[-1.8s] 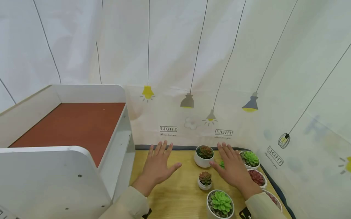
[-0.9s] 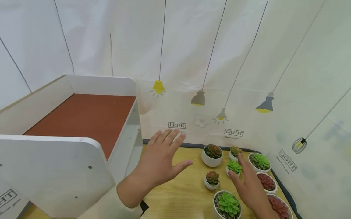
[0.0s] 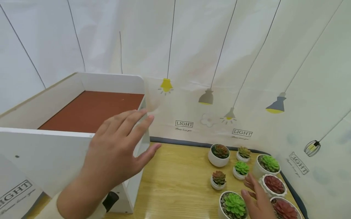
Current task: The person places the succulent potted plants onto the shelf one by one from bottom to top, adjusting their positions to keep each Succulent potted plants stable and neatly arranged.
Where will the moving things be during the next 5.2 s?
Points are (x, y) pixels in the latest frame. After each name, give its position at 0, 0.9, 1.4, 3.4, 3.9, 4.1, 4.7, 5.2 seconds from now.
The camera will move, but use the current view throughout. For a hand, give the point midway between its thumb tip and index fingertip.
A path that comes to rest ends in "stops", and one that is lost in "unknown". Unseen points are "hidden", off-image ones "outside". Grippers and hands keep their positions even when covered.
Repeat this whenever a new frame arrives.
green succulent in large white pot: (233, 206) (233, 206) (233, 206) hidden (233, 208) (231, 208) (228, 203) (220, 196)
left hand: (156, 127) (92, 130) (87, 131) (95, 138) stops
right hand: (242, 174) (242, 181) (243, 187) unknown

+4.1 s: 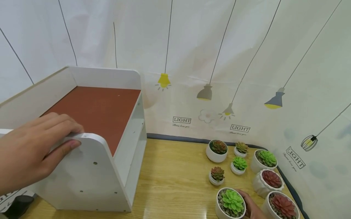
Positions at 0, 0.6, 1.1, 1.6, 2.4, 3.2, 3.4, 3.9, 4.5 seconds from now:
green succulent in large white pot: (230, 204) (227, 199) (219, 193) (210, 184) (202, 164) (185, 150) (181, 148) (171, 143) (162, 141)
right hand: (235, 195) (227, 191) (219, 185) (210, 178) (202, 160) (185, 147) (181, 145) (172, 141) (163, 139)

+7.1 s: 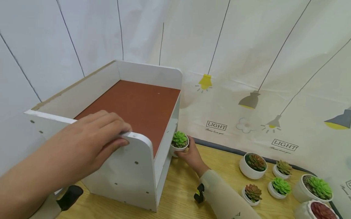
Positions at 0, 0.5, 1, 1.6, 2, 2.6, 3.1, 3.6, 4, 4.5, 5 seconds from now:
right hand: (180, 142) (180, 142) (177, 142) (176, 143) (175, 144) (175, 145) (178, 145) (183, 145) (187, 144) (195, 145) (205, 149)

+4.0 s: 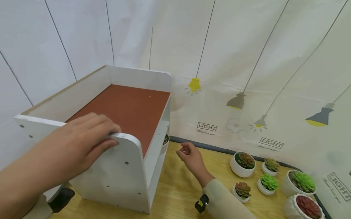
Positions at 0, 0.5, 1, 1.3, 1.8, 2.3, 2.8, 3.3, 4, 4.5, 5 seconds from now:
right hand: (179, 145) (186, 146) (196, 149) (203, 152) (217, 156) (230, 162) (240, 167) (244, 172) (242, 180) (239, 183) (237, 185)

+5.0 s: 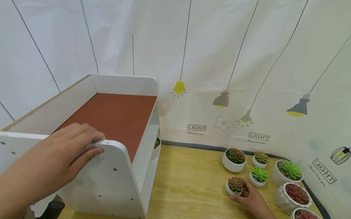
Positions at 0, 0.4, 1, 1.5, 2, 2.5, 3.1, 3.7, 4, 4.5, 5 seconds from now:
reddish-brown succulent in small white pot: (235, 187) (234, 186) (233, 186) (233, 185) (232, 182) (230, 179) (223, 176) (215, 172) (211, 171) (203, 167) (195, 164)
right hand: (230, 181) (230, 183) (229, 182) (229, 181) (229, 179) (226, 175) (221, 173) (214, 170) (211, 169) (205, 165) (196, 163)

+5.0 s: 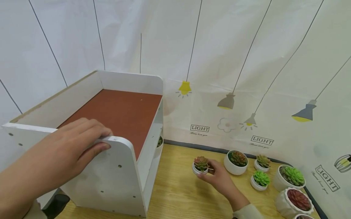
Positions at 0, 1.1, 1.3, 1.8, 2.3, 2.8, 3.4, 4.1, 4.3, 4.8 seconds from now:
reddish-brown succulent in small white pot: (201, 165) (180, 162) (176, 162) (168, 162) (163, 164) (160, 165) (158, 165) (156, 164) stops
right hand: (199, 164) (178, 160) (175, 161) (168, 161) (163, 163) (161, 164) (160, 164) stops

